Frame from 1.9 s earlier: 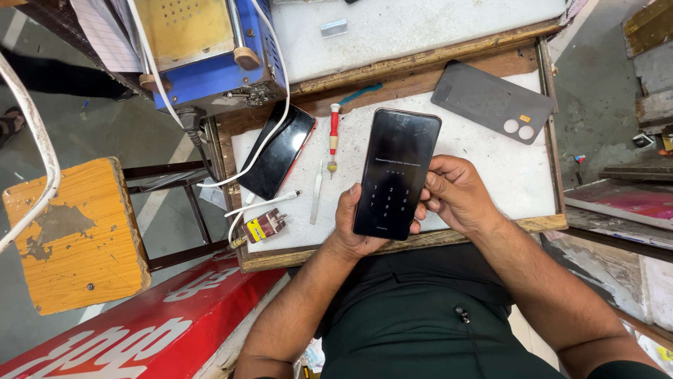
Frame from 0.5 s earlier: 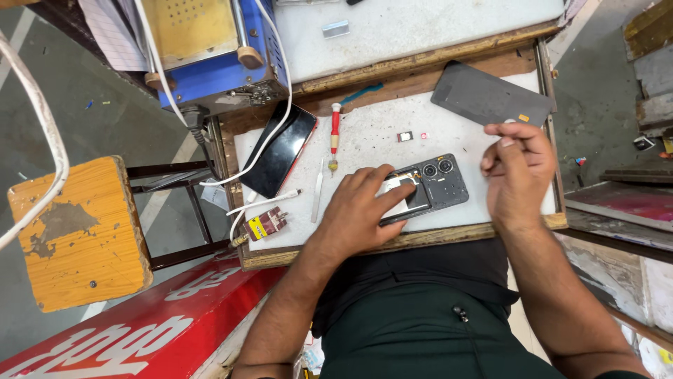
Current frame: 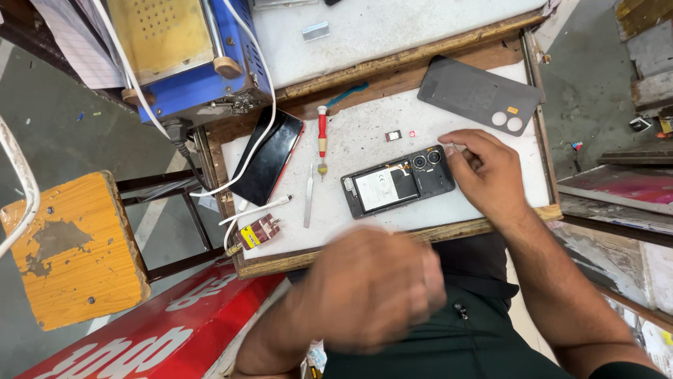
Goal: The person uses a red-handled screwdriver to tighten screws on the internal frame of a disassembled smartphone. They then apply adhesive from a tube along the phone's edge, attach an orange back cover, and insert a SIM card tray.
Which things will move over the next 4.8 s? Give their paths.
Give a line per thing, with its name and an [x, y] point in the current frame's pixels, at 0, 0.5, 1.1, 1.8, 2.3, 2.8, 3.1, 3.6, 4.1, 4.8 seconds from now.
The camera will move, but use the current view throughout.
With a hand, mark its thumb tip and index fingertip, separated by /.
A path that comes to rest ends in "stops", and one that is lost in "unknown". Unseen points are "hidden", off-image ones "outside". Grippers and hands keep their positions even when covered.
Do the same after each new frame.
left hand: [411, 301]/[423, 274] outside [354, 191]/[352, 175] [380, 209]/[359, 161] [393, 197]/[378, 184] [391, 194]/[378, 184] [392, 196]/[379, 187] [397, 198]/[384, 185] [400, 200]/[386, 186] [396, 188]/[395, 158]
right hand: [452, 151]/[446, 138] [432, 133]/[427, 125] [497, 121]/[510, 93] [447, 171]/[451, 130] [447, 167]/[444, 121] [425, 165]/[424, 124] [433, 148]/[425, 129] [441, 143]/[432, 131] [442, 151]/[427, 142] [509, 19]/outside

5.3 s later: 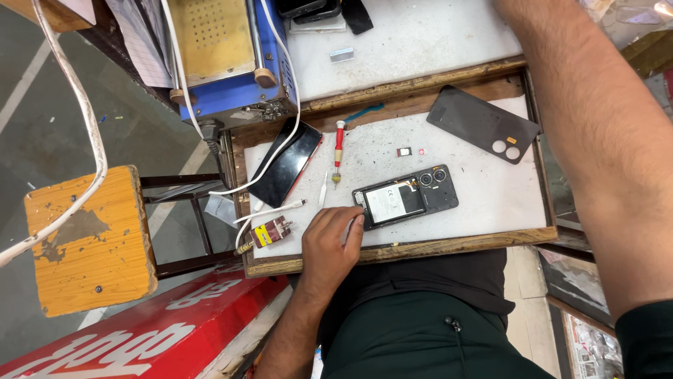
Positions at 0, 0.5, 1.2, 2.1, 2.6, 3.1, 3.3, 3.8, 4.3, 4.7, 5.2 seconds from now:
black and yellow adhesive tube: hidden [543, 3] [368, 193] [341, 211] [339, 237] [347, 234] [348, 234] [349, 235] [341, 228] [339, 229] [334, 216]
left hand: [360, 218]/[359, 211] [360, 211]/[358, 202] [346, 201]/[347, 191] [320, 202]/[325, 204] [323, 238]/[338, 220] [327, 237]/[345, 220] [329, 238]/[347, 221] [332, 237]/[346, 221] [323, 232]/[338, 216] [322, 229]/[337, 212] [318, 219]/[333, 202]

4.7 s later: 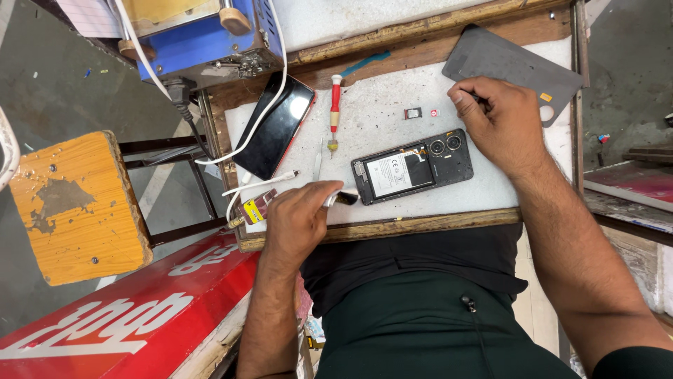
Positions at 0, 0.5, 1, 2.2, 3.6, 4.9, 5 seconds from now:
black and yellow adhesive tube: [339, 198] [334, 184] [330, 169] [347, 153] [406, 130] [413, 147] [408, 145]
left hand: [320, 198]/[336, 180] [316, 187]/[332, 169] [313, 170]/[325, 151] [331, 152]/[343, 133] [386, 132]/[404, 110] [399, 144]/[411, 131] [393, 142]/[407, 128]
right hand: [453, 95]/[454, 90] [453, 95]/[455, 91] [453, 95]/[454, 89] [600, 62]/[547, 104] [596, 57]/[544, 97] [589, 58]/[541, 96] [588, 57]/[541, 95]

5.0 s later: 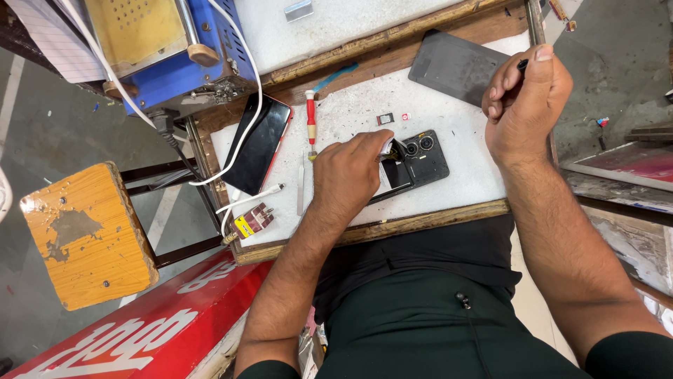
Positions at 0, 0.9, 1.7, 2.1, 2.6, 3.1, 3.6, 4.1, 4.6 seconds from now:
black and yellow adhesive tube: [390, 149] [405, 142] [414, 127] [420, 131] [423, 144] [428, 159] [427, 158] [432, 172] [422, 175]
left hand: [375, 148]/[387, 133] [390, 142]/[403, 126] [398, 125]/[411, 110] [402, 129]/[416, 114] [407, 142]/[419, 127] [407, 157]/[422, 141] [408, 159]/[421, 142] [416, 170]/[426, 156] [405, 173]/[416, 159]
right hand: [550, 49]/[513, 89] [547, 51]/[511, 90] [547, 50]/[510, 90] [546, 49]/[510, 89] [546, 49]/[509, 90] [545, 48]/[510, 89] [519, 54]/[499, 85] [496, 57]/[488, 70] [493, 59]/[486, 72]

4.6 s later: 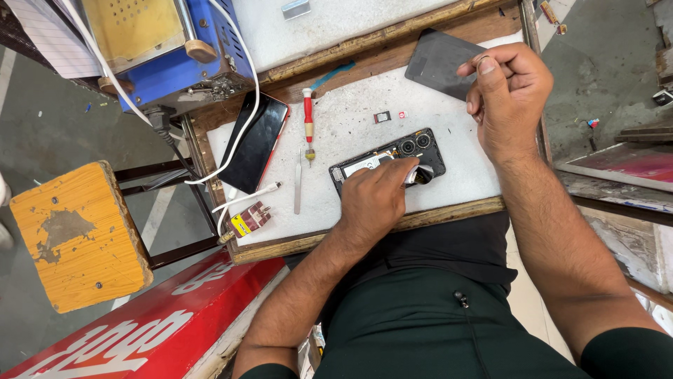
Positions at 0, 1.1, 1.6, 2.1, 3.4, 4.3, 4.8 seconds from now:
black and yellow adhesive tube: [419, 174] [390, 186] [375, 194] [359, 201] [315, 169] [368, 131] [368, 133]
small black tube cap: hidden [480, 63] [475, 73] [476, 71] [463, 86] [423, 116] [424, 118]
left hand: [402, 172]/[413, 158] [370, 188]/[382, 172] [356, 197]/[366, 180] [340, 204]/[350, 186] [299, 176]/[302, 154] [363, 130]/[367, 116] [363, 132]/[369, 119]
right hand: [488, 59]/[481, 71] [467, 69]/[479, 62] [464, 72]/[487, 70] [468, 71]/[489, 69] [457, 90]/[460, 82] [432, 112]/[426, 110] [432, 113]/[427, 112]

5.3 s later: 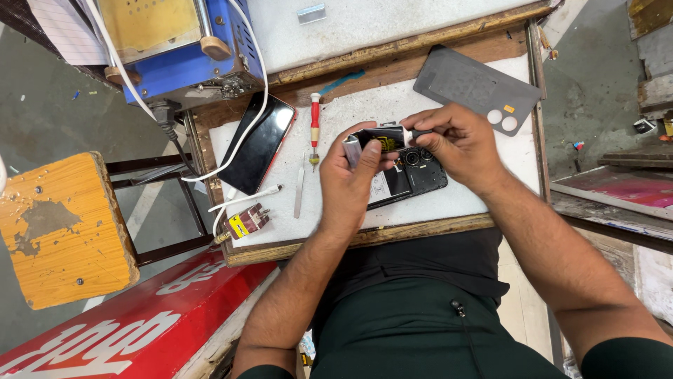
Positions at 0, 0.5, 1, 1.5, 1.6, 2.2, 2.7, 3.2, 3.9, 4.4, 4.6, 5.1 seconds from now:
orange phone back cover with grey inside: [476, 89] [476, 89] [471, 87] [381, 195] [370, 213] [390, 185] [392, 177] stops
black and yellow adhesive tube: [377, 141] [354, 106] [345, 106] stops
small black tube cap: [421, 134] [390, 99] [379, 97] stops
left hand: [373, 143]/[374, 127] [346, 107]/[341, 88] [305, 158]/[297, 132] [372, 257]/[355, 203] [389, 264]/[370, 212] [394, 218]/[391, 188] [394, 215]/[392, 181] [396, 216]/[394, 180] [397, 215]/[395, 179] [396, 216]/[396, 181] [397, 216]/[395, 182] [408, 206]/[405, 171]
right hand: [422, 138]/[424, 130] [459, 91]/[454, 87] [463, 106]/[482, 61] [408, 235]/[399, 228] [390, 246]/[376, 239] [473, 152]/[466, 147] [450, 156]/[440, 147] [443, 164]/[438, 142] [442, 164]/[436, 142] [438, 167]/[429, 145] [438, 168]/[429, 149] [435, 160]/[430, 150]

